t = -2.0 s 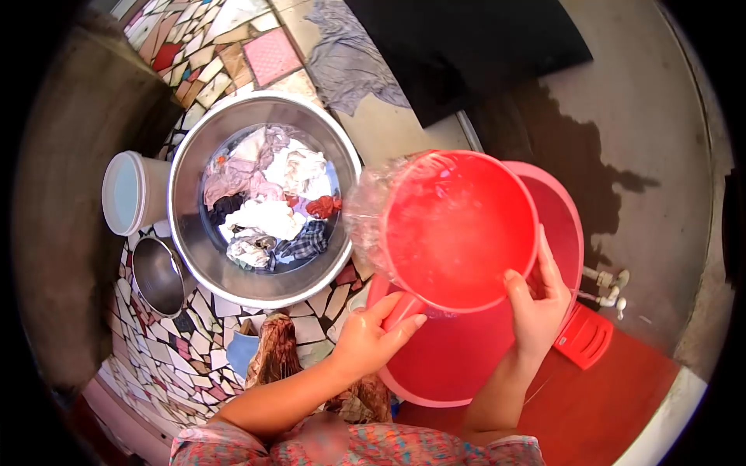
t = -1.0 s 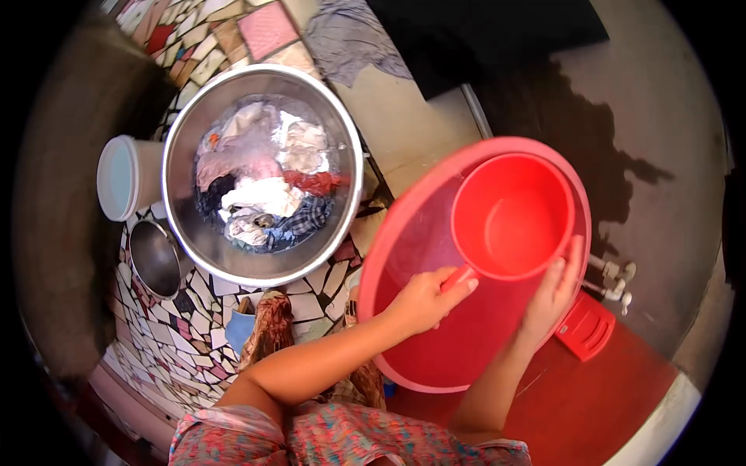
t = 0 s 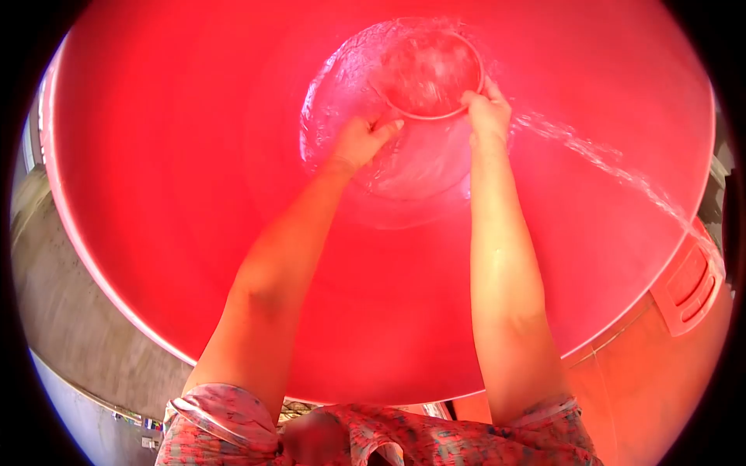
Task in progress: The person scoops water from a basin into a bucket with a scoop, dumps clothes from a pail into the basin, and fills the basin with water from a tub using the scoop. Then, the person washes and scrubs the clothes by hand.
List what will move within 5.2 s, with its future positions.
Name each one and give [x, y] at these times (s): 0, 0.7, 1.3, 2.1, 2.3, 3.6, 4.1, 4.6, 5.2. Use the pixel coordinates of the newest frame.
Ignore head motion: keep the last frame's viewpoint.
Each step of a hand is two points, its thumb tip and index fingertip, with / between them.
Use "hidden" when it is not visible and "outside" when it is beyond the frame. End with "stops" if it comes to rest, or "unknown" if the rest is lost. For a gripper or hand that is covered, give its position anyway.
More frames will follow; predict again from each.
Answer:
red plastic scoop: [427, 75] [497, 214] [73, 400] [98, 401] [180, 419] hidden hidden hidden hidden
left hand: [405, 128]/[391, 137] [368, 382]/[324, 316] [145, 441]/[155, 425] [152, 410]/[147, 384] [217, 428]/[204, 402] [215, 220]/[203, 208] [216, 221]/[207, 206] [192, 271]/[185, 254] [244, 293]/[242, 286]
right hand: [462, 93]/[470, 77] [582, 348]/[653, 240] unknown

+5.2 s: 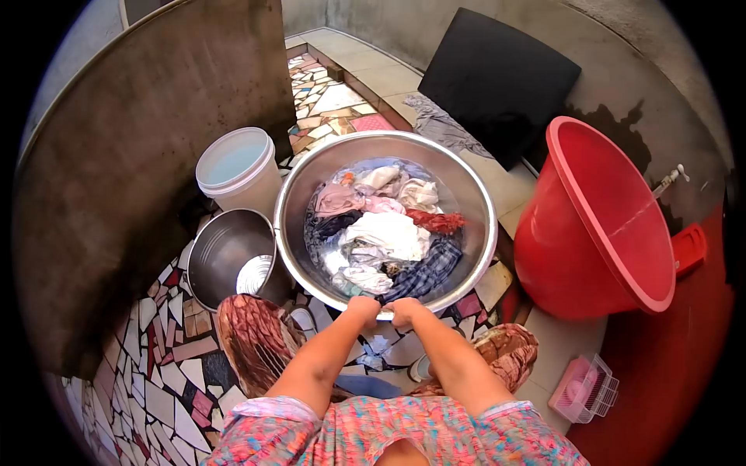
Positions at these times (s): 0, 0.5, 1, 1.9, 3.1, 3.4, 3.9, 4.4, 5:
large steel basin: [386, 224] [385, 249] [375, 264] stops
cream and pale lilac garment: [380, 179] [380, 179] [380, 179] [380, 179] [360, 254] [370, 249] [366, 251] [362, 256] [369, 245]
left hand: [372, 321]/[372, 315] [382, 365]/[379, 351] [375, 311]/[378, 301] [335, 251]/[325, 228] [334, 231]/[326, 226] [371, 218]/[367, 212] [336, 225]/[325, 221] [330, 217]/[322, 224] [370, 219]/[367, 217]
right hand: [397, 323]/[384, 310] [411, 357]/[400, 349] [399, 328]/[396, 314] [369, 269]/[378, 259] [364, 254]/[365, 253] [373, 221]/[359, 230] [379, 227]/[375, 238] [376, 222]/[375, 224] [375, 220]/[360, 227]

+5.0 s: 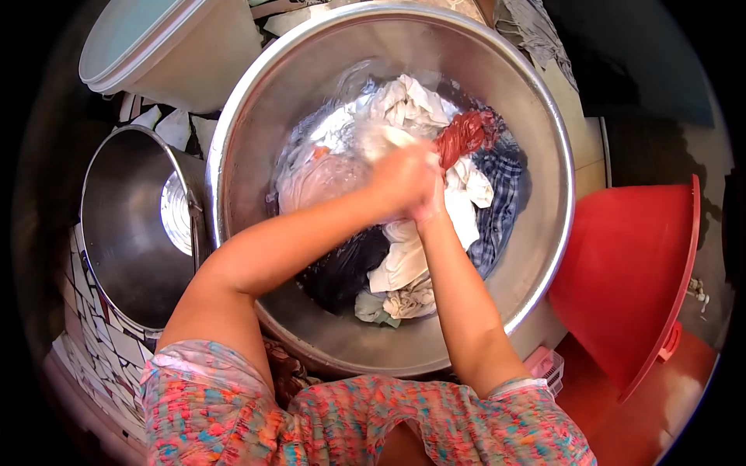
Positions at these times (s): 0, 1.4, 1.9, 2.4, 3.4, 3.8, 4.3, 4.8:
cream and pale lilac garment: [387, 144] [426, 189] [378, 220] [420, 245] [416, 257] [389, 232] [385, 253] [373, 286]
left hand: [435, 169]/[427, 156] [461, 186]/[455, 115] [375, 218]/[395, 216] [375, 272]/[422, 258] [386, 262]/[412, 262] [357, 203]/[379, 198] [416, 336]/[417, 333] [413, 353]/[412, 343]
right hand: [432, 154]/[397, 150] [470, 202]/[452, 184] [389, 232]/[380, 213] [489, 211]/[450, 140] [424, 241]/[427, 224] [377, 273]/[393, 265] [373, 241]/[356, 238] [355, 283]/[352, 289]

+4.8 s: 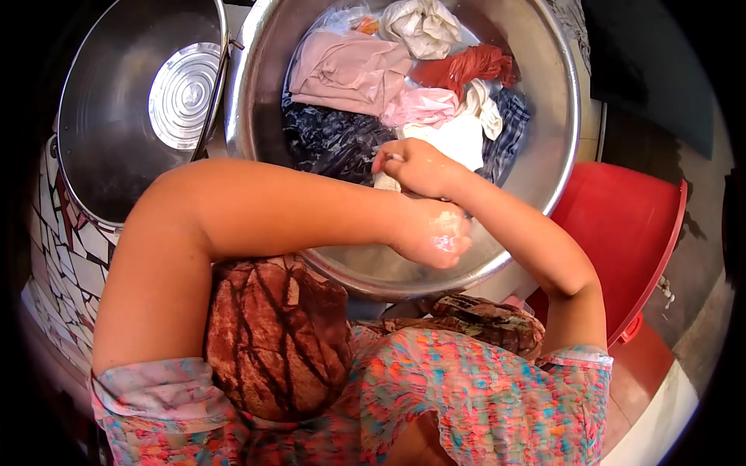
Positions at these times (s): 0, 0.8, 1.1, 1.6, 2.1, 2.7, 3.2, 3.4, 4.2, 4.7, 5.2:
cream and pale lilac garment: [390, 182] [178, 89] [171, 77] stops
dusty pink bra top: [349, 72] [346, 76] [396, 92] [395, 81] [385, 79] [453, 11] [394, 83] [380, 86] [379, 79] [377, 98] [383, 100]
left hand: [435, 254]/[436, 242] [255, 20]/outside [389, 65]/[389, 46] [383, 77]/[337, 86] [376, 73]/[364, 63] outside [341, 69]/[354, 72] [357, 93]/[334, 76] [325, 103]/[325, 101] [306, 113]/[297, 104] [329, 90]/[315, 85]
right hand: [386, 166]/[379, 174] [367, 93]/[380, 83] [464, 96]/[460, 97] [424, 102]/[416, 111] [406, 77]/[429, 72] [511, 70]/[510, 45] [437, 135]/[429, 129] [434, 122]/[439, 119] [477, 124]/[476, 120] [448, 161]/[445, 158] [435, 149]/[443, 155]

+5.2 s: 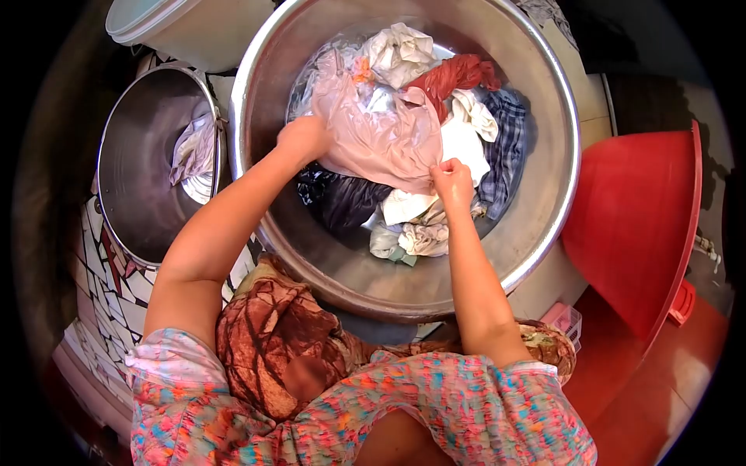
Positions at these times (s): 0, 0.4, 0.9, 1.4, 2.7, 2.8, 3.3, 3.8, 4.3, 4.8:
dusty pink bra top: [375, 134] [429, 125] [369, 120] [366, 139] [405, 126] [405, 123] [425, 117] [411, 144] [363, 105] [173, 149]
white garment with orange print: [353, 68] [353, 68] [353, 68] [353, 68] [353, 68] [353, 68] [353, 68] [353, 68] [353, 68] [337, 89]
left hand: [321, 136]/[311, 134] [431, 73]/[447, 92] [346, 129]/[338, 105] [344, 125]/[344, 122] [404, 110]/[389, 104] [410, 115]/[412, 106] [423, 119]/[442, 116] [420, 155]/[426, 157] [375, 123]/[377, 125] [149, 156]/[143, 175]
right hand: [433, 167]/[443, 171] [432, 96]/[431, 98] [383, 126]/[392, 96] [368, 134]/[369, 126] [413, 105]/[400, 92] [408, 103]/[407, 89] [475, 111]/[424, 77] [394, 96]/[402, 79] [326, 83]/[328, 53] [359, 113]/[356, 92]

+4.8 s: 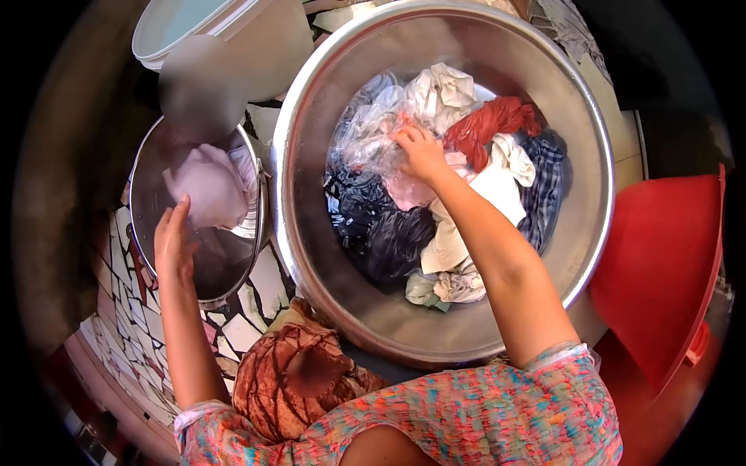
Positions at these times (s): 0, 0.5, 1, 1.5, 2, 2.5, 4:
white garment with orange print: [379, 130] [392, 179] [385, 184] [413, 158] [392, 148] [447, 120] [597, 32]
left hand: [185, 197]/[178, 208] [380, 136]/[369, 119] [379, 144]/[373, 157] [368, 132]/[359, 134] [381, 174]/[399, 144] [419, 100]/[412, 104] [488, 180]/[514, 99]
right hand: [401, 159]/[398, 137] [429, 204]/[429, 196] [398, 160]/[406, 150] [499, 174]/[500, 173] [427, 171]/[438, 165] [571, 86]/[575, 76] unknown

